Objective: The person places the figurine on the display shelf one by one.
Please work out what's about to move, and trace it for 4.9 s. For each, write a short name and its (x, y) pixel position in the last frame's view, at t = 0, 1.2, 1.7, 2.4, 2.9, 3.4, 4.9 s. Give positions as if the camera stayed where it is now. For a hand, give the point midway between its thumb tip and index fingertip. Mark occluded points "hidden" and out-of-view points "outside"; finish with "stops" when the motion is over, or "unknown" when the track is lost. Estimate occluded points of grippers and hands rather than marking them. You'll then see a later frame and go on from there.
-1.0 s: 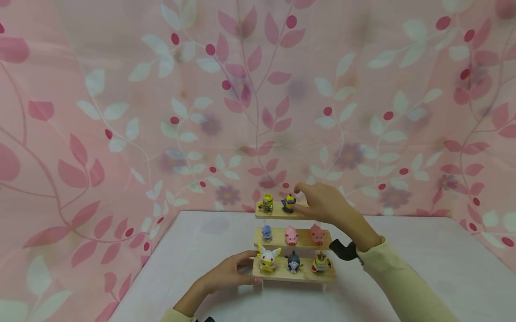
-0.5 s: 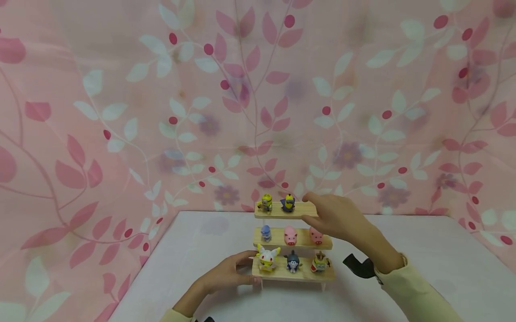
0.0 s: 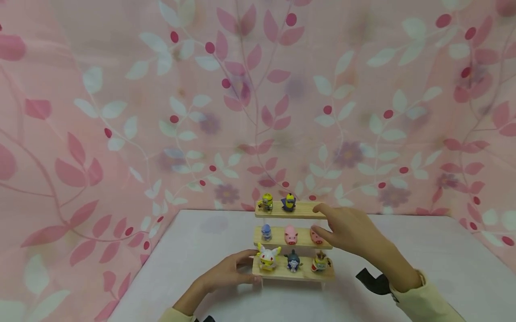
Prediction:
yellow minion figurine in dark brown outfit: hidden hidden (372, 245) (374, 243) (374, 243) (375, 245) (355, 226)
right hand: (313, 223) (347, 243) (363, 251) (373, 245) (375, 247) (377, 249) (357, 231)

